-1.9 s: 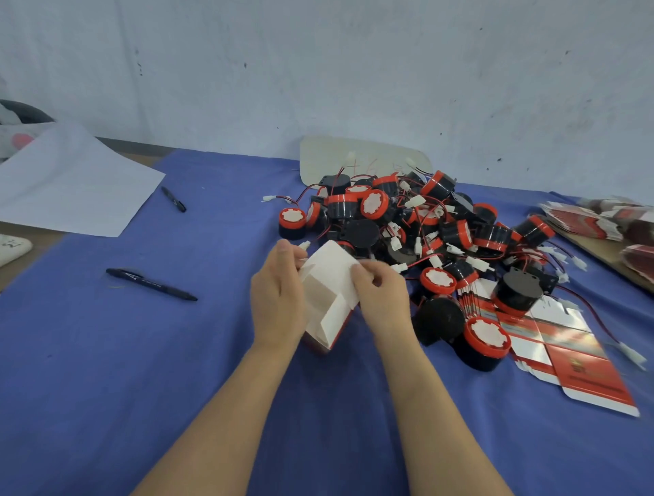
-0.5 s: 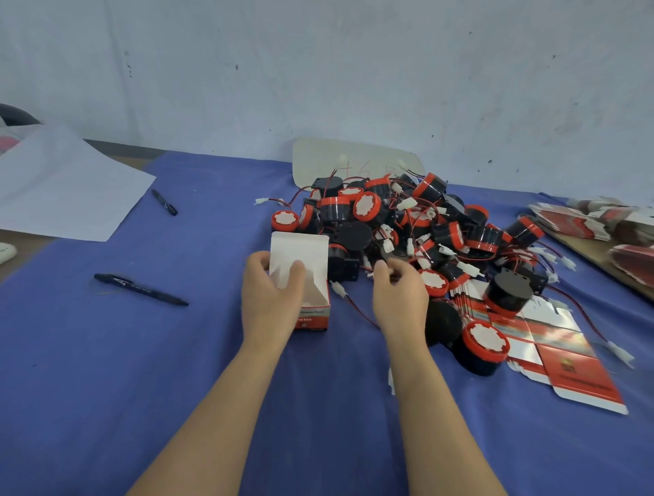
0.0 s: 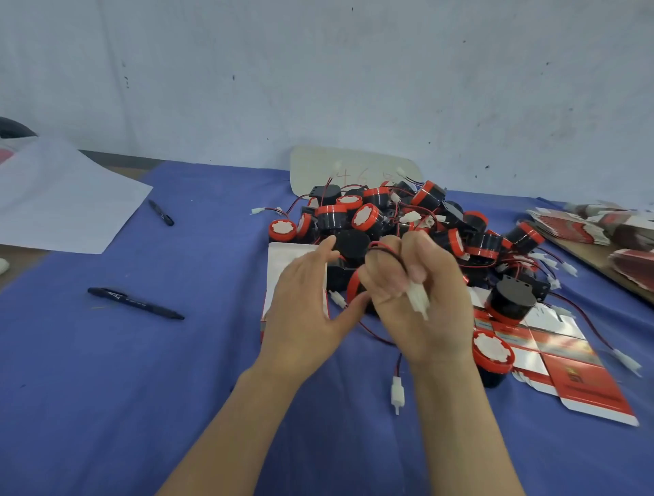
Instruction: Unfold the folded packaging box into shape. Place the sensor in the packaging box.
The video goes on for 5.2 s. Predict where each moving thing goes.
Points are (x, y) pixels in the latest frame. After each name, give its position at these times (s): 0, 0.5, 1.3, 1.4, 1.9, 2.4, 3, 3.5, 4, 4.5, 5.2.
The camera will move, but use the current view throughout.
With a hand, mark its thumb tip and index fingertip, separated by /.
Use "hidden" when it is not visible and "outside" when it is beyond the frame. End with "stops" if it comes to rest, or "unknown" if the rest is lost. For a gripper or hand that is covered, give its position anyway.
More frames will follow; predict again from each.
red and white packaging box: (281, 291) (281, 291) (302, 319) (296, 315) (288, 293) (300, 296) (306, 305) (310, 300) (320, 301) stops
black and red wired sensor: (360, 287) (300, 249) (387, 242) (329, 272) (324, 294) (340, 282) (308, 297) (313, 301) stops
left hand: (367, 293)/(339, 236) (337, 256)/(293, 227) (292, 283)/(280, 283) (276, 279)/(277, 301) (240, 266)/(272, 286) (257, 280)/(263, 272) (275, 280)/(264, 268) (296, 281)/(273, 269) (309, 292)/(273, 268) (315, 294)/(314, 307) (314, 294)/(300, 294)
right hand: (406, 232)/(422, 277) (428, 229)/(423, 261) (396, 223)/(369, 218) (329, 242)/(305, 260) (308, 272)/(328, 288) (320, 268)/(339, 269) (312, 282)/(313, 266) (320, 281)/(327, 287) (330, 285)/(327, 291) (330, 289)/(323, 284) (366, 287)/(361, 287)

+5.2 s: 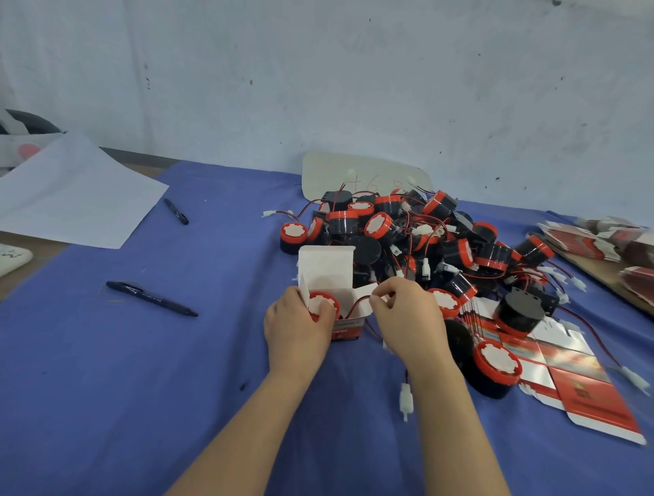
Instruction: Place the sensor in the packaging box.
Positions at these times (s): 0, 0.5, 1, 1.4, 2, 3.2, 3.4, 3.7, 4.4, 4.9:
right hand: (376, 292)/(370, 293) (349, 284)/(343, 281) (357, 285)/(355, 269) (352, 288)/(347, 278) (334, 287)/(325, 281) (358, 285)/(357, 286) (352, 284)/(356, 281) (371, 285)/(358, 278) (351, 295)/(346, 290) (349, 288)/(345, 292)

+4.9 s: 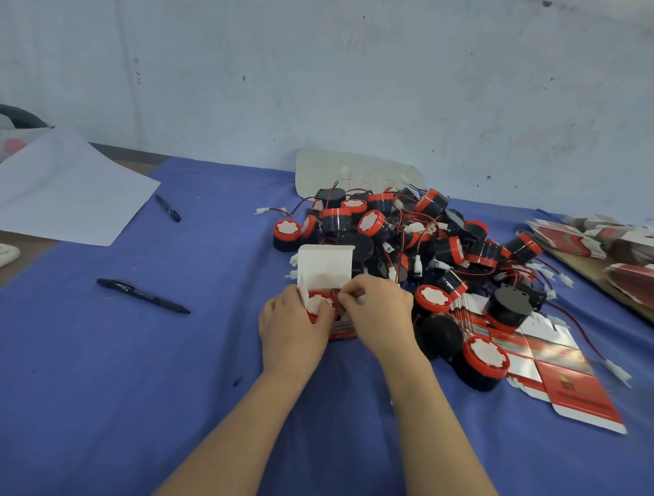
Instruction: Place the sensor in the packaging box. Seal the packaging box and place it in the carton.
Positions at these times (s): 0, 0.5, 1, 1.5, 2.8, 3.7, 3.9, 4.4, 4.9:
red and white packaging box: (330, 302) (329, 300) (327, 300) (327, 301) (329, 316) (330, 324) (329, 321) (331, 319) (331, 308)
left hand: (321, 297)/(307, 296) (324, 296)/(309, 297) (320, 296)/(305, 295) (315, 293)/(305, 293) (298, 288)/(314, 271) (337, 316)/(334, 291) (332, 305)/(331, 287) (318, 301)/(327, 279) (321, 294)/(319, 283)
right hand: (342, 285)/(339, 288) (342, 290)/(355, 277) (344, 287)/(353, 261) (340, 295)/(336, 293) (339, 306)/(336, 287) (337, 318)/(327, 298) (340, 306)/(330, 291) (342, 302)/(337, 284) (348, 300)/(353, 276)

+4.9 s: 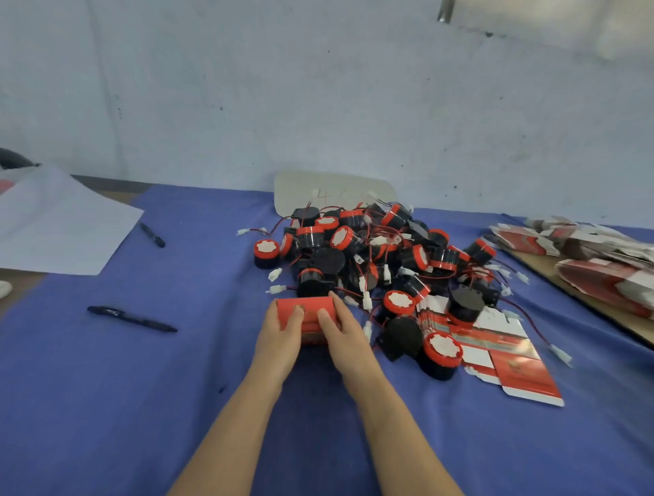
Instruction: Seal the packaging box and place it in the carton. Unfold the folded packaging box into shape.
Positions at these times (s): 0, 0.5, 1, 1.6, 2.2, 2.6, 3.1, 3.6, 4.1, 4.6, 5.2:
red and white packaging box: (307, 317) outside hidden hidden hidden hidden hidden hidden hidden hidden hidden
red and white packaging box: (496, 348) (496, 348) (496, 348) (497, 342) (508, 283) (329, 253) (277, 264) (292, 293) (293, 295) (293, 306) (305, 328)
left hand: (297, 305)/(295, 295) outside outside (510, 352)/(498, 342) (483, 267)/(457, 269) (330, 242)/(297, 242) (258, 256)/(260, 259) (269, 265)/(276, 270) (263, 273)/(264, 250) (261, 268)/(278, 274) (274, 269)/(289, 274)
right hand: (320, 308)/(325, 287) outside outside (548, 367)/(556, 358) (560, 309)/(559, 275) (354, 265)/(375, 229) (285, 276)/(298, 250) (313, 267)/(311, 273) (315, 269)/(314, 255) (311, 273)/(300, 281) (295, 310)/(286, 304)

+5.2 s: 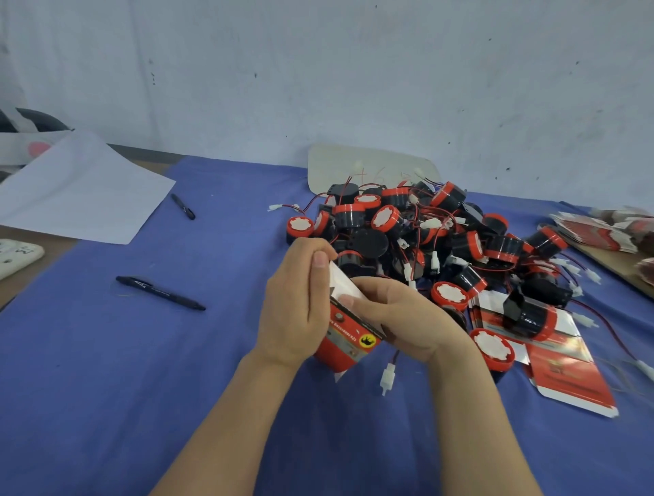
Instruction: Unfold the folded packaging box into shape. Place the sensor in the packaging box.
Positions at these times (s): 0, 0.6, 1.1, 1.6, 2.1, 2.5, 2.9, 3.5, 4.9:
red and white packaging box: (347, 319) (354, 315) (352, 304) (356, 277) (329, 259) (340, 276) (294, 269) (327, 287) (337, 299)
black and red wired sensor: (456, 320) (456, 320) (456, 320) (456, 320) (456, 320) (456, 320) (456, 320) (430, 319) (361, 254)
left hand: (317, 248)/(331, 256) (320, 252)/(335, 250) (307, 249)/(324, 244) (327, 259)/(340, 232) (302, 265)/(304, 248) (314, 274)/(311, 261) (267, 281)/(266, 264) (298, 263)/(300, 258) (378, 267)/(370, 248)
right hand: (337, 298)/(325, 289) (343, 279)/(327, 284) (379, 243)/(336, 267) (384, 247)/(356, 263) (335, 251)/(327, 244) (343, 280)/(342, 274) (305, 279)/(317, 265) (408, 322)/(414, 293) (375, 244)/(361, 243)

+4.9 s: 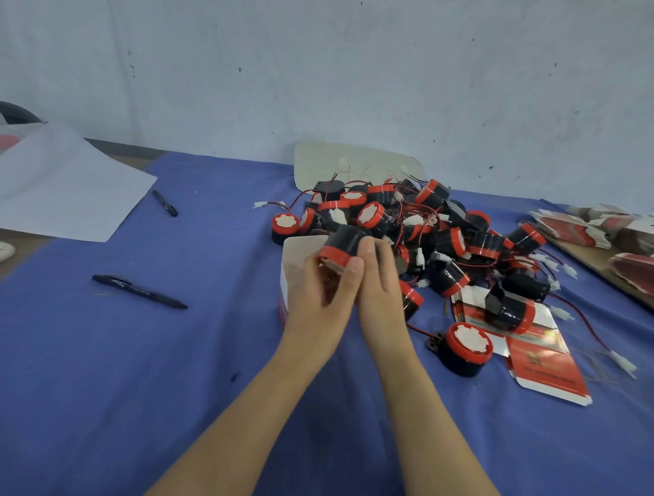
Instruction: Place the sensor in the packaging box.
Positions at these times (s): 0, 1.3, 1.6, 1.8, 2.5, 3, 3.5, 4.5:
red and white packaging box: (297, 281) (297, 281) (297, 281) (311, 290) (321, 291) (321, 287) (325, 285) (325, 284)
black and red wired sensor: (343, 250) (336, 257) (376, 244) (386, 240) (319, 280) (322, 304) (326, 296) (320, 292)
left hand: (361, 262)/(354, 244) (339, 285)/(335, 232) (349, 274)/(273, 199) (320, 320)/(271, 245) (337, 316)/(304, 283) (336, 320)/(312, 288) (325, 286)/(317, 268) (315, 284)/(305, 261)
right hand: (359, 240)/(345, 238) (359, 245)/(351, 234) (385, 236)/(396, 234) (412, 231)/(396, 236) (333, 262)/(346, 269) (320, 279)/(323, 288) (346, 276)/(338, 277) (358, 289)/(340, 294)

